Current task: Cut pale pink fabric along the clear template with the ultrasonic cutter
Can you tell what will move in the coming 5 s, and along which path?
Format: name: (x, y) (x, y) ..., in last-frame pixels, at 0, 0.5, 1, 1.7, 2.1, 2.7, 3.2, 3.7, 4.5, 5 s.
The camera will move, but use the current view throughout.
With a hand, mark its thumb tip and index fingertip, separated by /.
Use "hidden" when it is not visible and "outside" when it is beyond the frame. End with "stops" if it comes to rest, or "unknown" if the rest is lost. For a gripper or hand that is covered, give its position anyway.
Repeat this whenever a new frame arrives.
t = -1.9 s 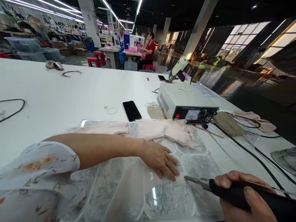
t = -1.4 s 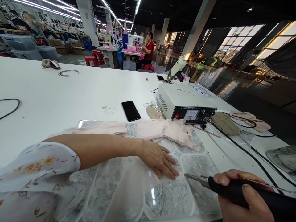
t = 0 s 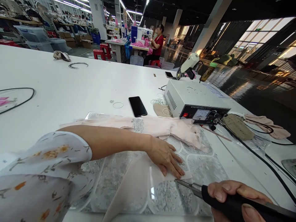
black handheld ultrasonic cutter: (247, 207) (242, 206) (235, 205) (263, 214) outside outside (295, 220) outside outside (291, 219)
single pale pink fabric piece: (137, 181) (137, 181) (137, 181) (138, 181) (158, 182) (165, 185) (161, 185) (157, 182) (158, 182) (159, 184)
left hand: (168, 175)/(174, 185) (166, 176)/(173, 189) (166, 176)/(173, 186) (172, 170)/(177, 171) (165, 199)/(170, 184) (167, 193)/(181, 180) (175, 168)/(177, 166) (176, 161)/(179, 166) (179, 161)/(181, 166) (181, 163)/(182, 167)
right hand: (244, 199)/(241, 194) (236, 197)/(235, 196) (231, 198)/(229, 194) (253, 201)/(251, 194) (257, 216)/(257, 210) (273, 205)/(266, 197) (259, 193)/(258, 188) (267, 196)/(263, 190) (268, 193)/(261, 185) (260, 193)/(249, 185)

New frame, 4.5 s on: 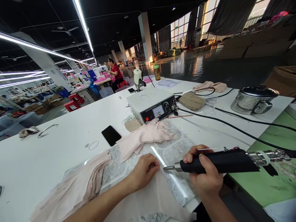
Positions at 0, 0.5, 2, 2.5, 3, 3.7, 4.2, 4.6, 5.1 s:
black handheld ultrasonic cutter: (223, 162) (216, 165) (211, 169) (212, 168) (211, 169) (207, 166) (202, 165) (200, 165) (199, 163)
single pale pink fabric piece: (149, 200) (149, 202) (152, 206) (152, 205) (154, 203) stops
left hand: (156, 167)/(158, 171) (155, 168)/(158, 171) (155, 184)/(162, 176) stops
right hand: (200, 154)/(198, 150) (196, 159)/(192, 155) (193, 162)/(193, 159) (194, 160)/(195, 157) (195, 161)/(197, 159) (192, 158)/(195, 156) (187, 158)/(191, 157) (184, 158)/(188, 157) (181, 156)/(185, 156)

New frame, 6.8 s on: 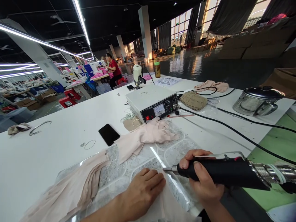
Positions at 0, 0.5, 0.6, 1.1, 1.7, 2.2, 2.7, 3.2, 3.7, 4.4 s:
black handheld ultrasonic cutter: (224, 172) (224, 172) (224, 172) (224, 172) (227, 170) (229, 178) (225, 176) (237, 187) stops
left hand: (162, 186)/(167, 183) (165, 188)/(169, 184) (165, 190)/(169, 184) (165, 193)/(170, 187) (164, 195)/(170, 188) stops
right hand: (194, 160)/(194, 157) (194, 159)/(194, 157) (194, 160)/(193, 158) (194, 159)/(195, 157) (196, 158)/(197, 156) (203, 167)/(203, 161) (196, 165)/(198, 166) (206, 174)/(206, 172) (208, 174)/(207, 170) (202, 174)/(204, 175)

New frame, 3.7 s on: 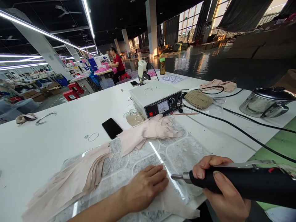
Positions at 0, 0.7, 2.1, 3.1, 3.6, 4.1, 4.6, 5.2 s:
black handheld ultrasonic cutter: (244, 183) (244, 183) (253, 190) (251, 178) (251, 178) (257, 185) (249, 180) (240, 176)
single pale pink fabric piece: (158, 200) (160, 201) (158, 196) (153, 185) (152, 183) stops
left hand: (164, 187)/(169, 182) (166, 188)/(171, 182) (171, 197)/(173, 186) (166, 194)/(171, 190) (165, 195)/(174, 186) (165, 195)/(172, 189) stops
right hand: (214, 169)/(213, 166) (209, 169)/(211, 170) (217, 176)/(218, 176) (219, 167)/(215, 164) (221, 170)/(216, 165) (225, 172)/(221, 169) (218, 170)/(216, 164) (209, 164)/(207, 159)

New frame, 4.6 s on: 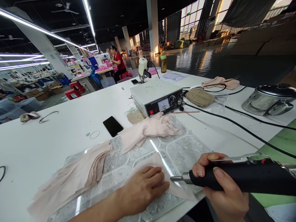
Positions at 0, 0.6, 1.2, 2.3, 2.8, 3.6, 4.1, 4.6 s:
black handheld ultrasonic cutter: (243, 176) (234, 172) (235, 172) (228, 171) (236, 180) (254, 193) (263, 202) (256, 197)
single pale pink fabric piece: (149, 179) (148, 179) (147, 180) (148, 180) (148, 180) (146, 178) (143, 182) (143, 182)
left hand: (162, 189)/(169, 185) (164, 190)/(170, 185) (163, 190)/(170, 185) (161, 189)/(169, 185) (162, 189)/(169, 185) (162, 192)/(174, 187) (168, 201)/(181, 188) (169, 203)/(180, 188)
right hand: (213, 166)/(212, 160) (205, 161)/(203, 156) (209, 162)/(207, 156) (199, 161)/(201, 161) (218, 167)/(215, 163) (238, 180)/(230, 174) (241, 189)/(239, 184) (239, 186)/(236, 182)

